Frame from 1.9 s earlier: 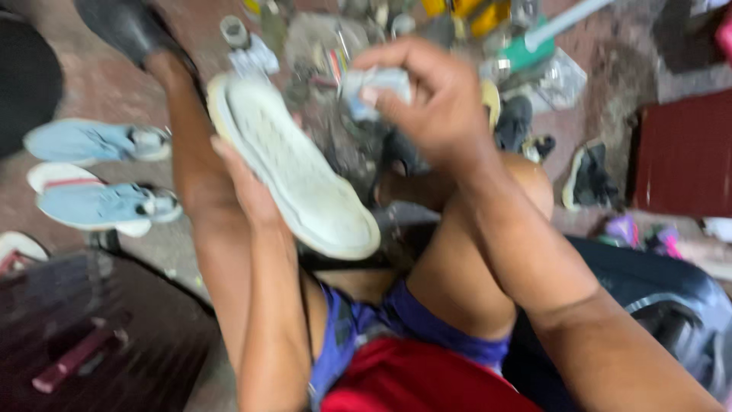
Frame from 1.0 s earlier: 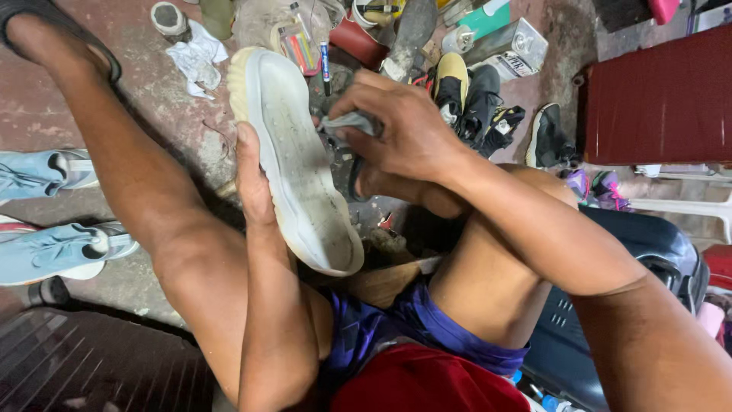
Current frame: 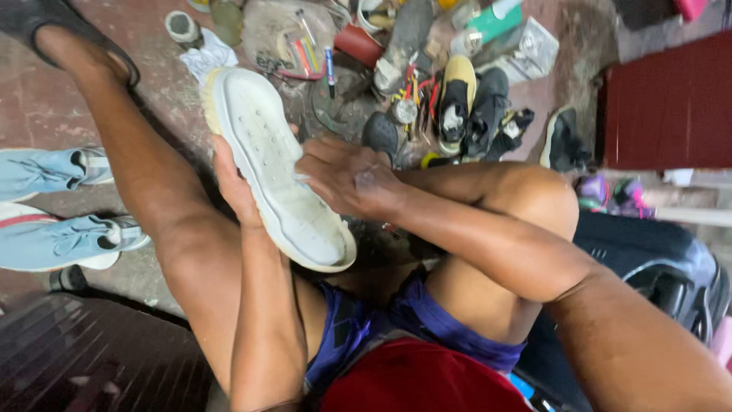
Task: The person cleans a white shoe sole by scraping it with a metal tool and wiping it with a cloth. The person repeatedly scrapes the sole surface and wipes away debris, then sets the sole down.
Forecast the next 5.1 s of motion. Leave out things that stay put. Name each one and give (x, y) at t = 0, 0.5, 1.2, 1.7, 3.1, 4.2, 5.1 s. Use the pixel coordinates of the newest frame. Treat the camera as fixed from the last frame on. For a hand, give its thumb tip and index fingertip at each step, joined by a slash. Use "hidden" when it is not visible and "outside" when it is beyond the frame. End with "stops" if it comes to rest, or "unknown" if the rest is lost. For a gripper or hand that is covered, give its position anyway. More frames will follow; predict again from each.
white shoe sole: (278, 172) (271, 159) (267, 163) (270, 165) (234, 151) (278, 109) (251, 111)
small grey-blue cloth: (302, 176) (301, 160) (326, 135) (307, 167) (318, 196) hidden (335, 155)
left hand: (218, 135)/(264, 105) (200, 135)/(248, 101) (184, 147)/(234, 102) (204, 143)/(255, 108) (155, 129)/(198, 90) (249, 147)/(286, 130) (198, 158)/(253, 107)
right hand: (307, 159)/(302, 149) (305, 167)/(305, 159) (320, 138)/(321, 125) (304, 160)/(299, 147) (317, 193)/(316, 184) (309, 155)/(309, 148) (310, 164)/(304, 150)

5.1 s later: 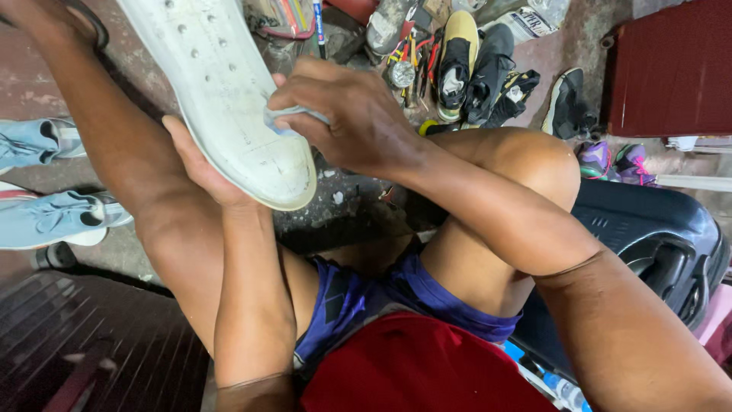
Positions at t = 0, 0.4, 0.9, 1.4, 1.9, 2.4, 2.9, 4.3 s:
white shoe sole: (217, 78) (208, 75) (280, 97) (213, 69) (109, 107) (43, 106) (66, 63) (250, 57)
small grey-blue cloth: (291, 118) (270, 71) outside (291, 109) (314, 158) (327, 185) (312, 192) (312, 192)
dark metal scissors: hidden hidden hidden hidden (297, 117) (297, 117) (295, 107) (292, 44)
left hand: (161, 129)/(221, 74) (181, 128)/(234, 74) (234, 138)/(299, 104) (187, 132)/(229, 83) (90, 160)/(93, 80) outside/(7, 73) (30, 117)/(59, 41) (231, 103)/(265, 68)
right hand: (279, 135)/(272, 119) (266, 186)/(256, 176) (238, 7)/outside (284, 138)/(278, 128) (332, 166)/(327, 156) (327, 191)/(316, 177) (295, 112)/(309, 100) (301, 92)/(307, 77)

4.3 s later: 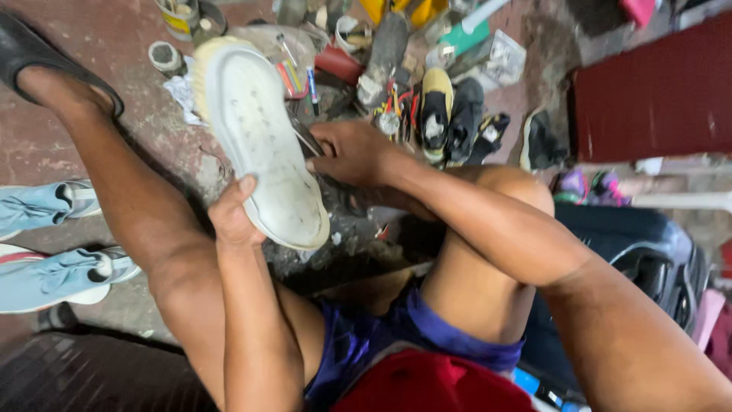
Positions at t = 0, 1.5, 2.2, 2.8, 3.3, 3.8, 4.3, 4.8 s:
white shoe sole: (263, 144) (217, 141) (214, 146) (159, 156) (198, 150) (290, 240) (291, 231) (286, 222)
dark metal scissors: (307, 138) (298, 134) (304, 112) (369, 120) (349, 119) (337, 132) (337, 123) (362, 114)
left hand: (246, 185)/(274, 151) (209, 157)/(225, 120) (233, 176)/(222, 114) (200, 172)/(149, 123) (261, 194)/(194, 128) (243, 172)/(292, 136) (252, 168)/(310, 143) (243, 166)/(283, 141)
right hand: (308, 172)/(312, 159) (327, 154)/(293, 129) (310, 124)/(301, 121) (351, 99)/(356, 113) (326, 119)/(315, 116) (316, 145)/(320, 144) (325, 113)/(327, 131) (348, 120)/(356, 111)

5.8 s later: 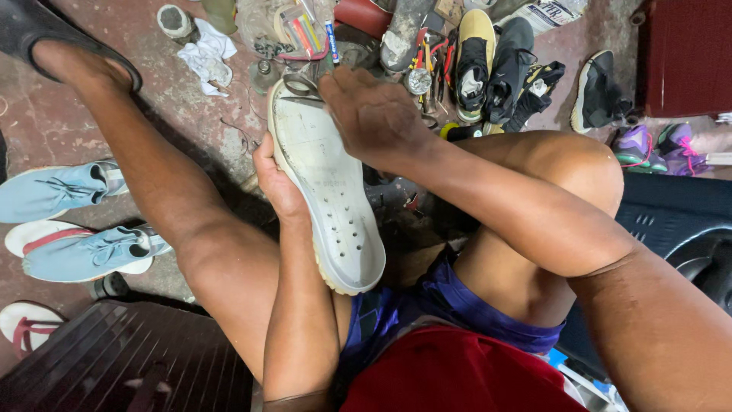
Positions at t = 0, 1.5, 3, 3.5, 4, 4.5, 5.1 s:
dark metal scissors: (315, 97) (316, 105) (317, 103) (310, 113) (315, 111) (312, 99) (312, 107)
left hand: (263, 136)/(293, 113) (275, 134)/(301, 124) (273, 136)/(299, 127) (269, 133)/(301, 116) stops
right hand: (336, 108)/(332, 90) (341, 116)/(331, 93) (335, 117)/(328, 99) (333, 124)/(323, 101) (334, 116)/(332, 104) (334, 119)/(329, 104) (336, 119)/(334, 109)

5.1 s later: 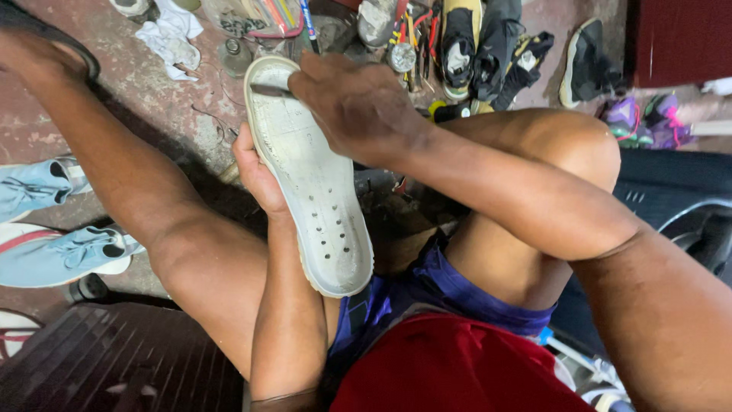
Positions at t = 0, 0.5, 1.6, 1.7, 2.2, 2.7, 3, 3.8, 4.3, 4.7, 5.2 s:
dark metal scissors: (284, 93) (283, 89) (283, 68) (297, 74) (295, 73) (282, 73) (283, 77) (292, 70) (288, 91) (281, 78) (290, 114)
right hand: (311, 105)/(308, 94) (312, 105)/(305, 91) (312, 92)/(307, 74) (318, 87)/(313, 71) (317, 90)/(311, 74) (308, 98)/(302, 82) (310, 98)/(303, 83) (316, 89)/(312, 78) (315, 92)/(312, 81) (310, 100)/(303, 86) (316, 116)/(308, 100)

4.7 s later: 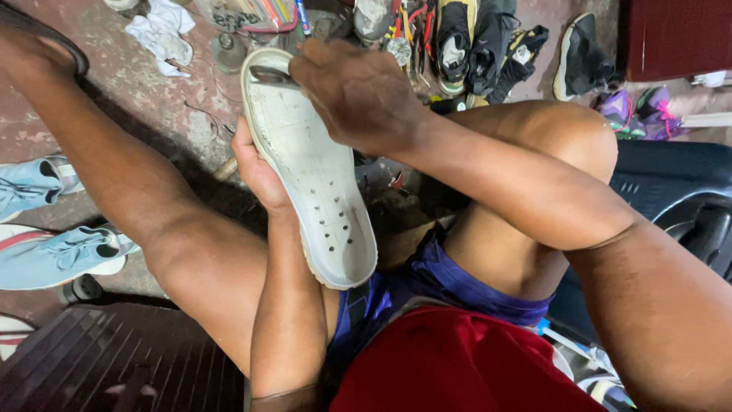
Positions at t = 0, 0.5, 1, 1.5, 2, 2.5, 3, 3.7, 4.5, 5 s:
dark metal scissors: (282, 78) (290, 113) (287, 93) (286, 104) (289, 114) (289, 104) (289, 83) (285, 126) (296, 129) (299, 138)
left hand: (247, 121)/(278, 105) (247, 115)/(283, 94) (248, 116)/(284, 92) (247, 113)/(287, 87) (249, 113)/(284, 89) (248, 113)/(284, 89) (249, 112)/(288, 90) (237, 109)/(284, 77) (241, 111)/(287, 85) (244, 111)/(289, 84)
right hand: (311, 100)/(304, 85) (317, 116)/(309, 99) (319, 110)/(314, 97) (322, 117)/(304, 94) (322, 119)/(309, 98) (322, 118)/(304, 89) (321, 114)/(310, 91) (316, 137)/(313, 124) (325, 117)/(328, 109) (331, 128)/(333, 122)

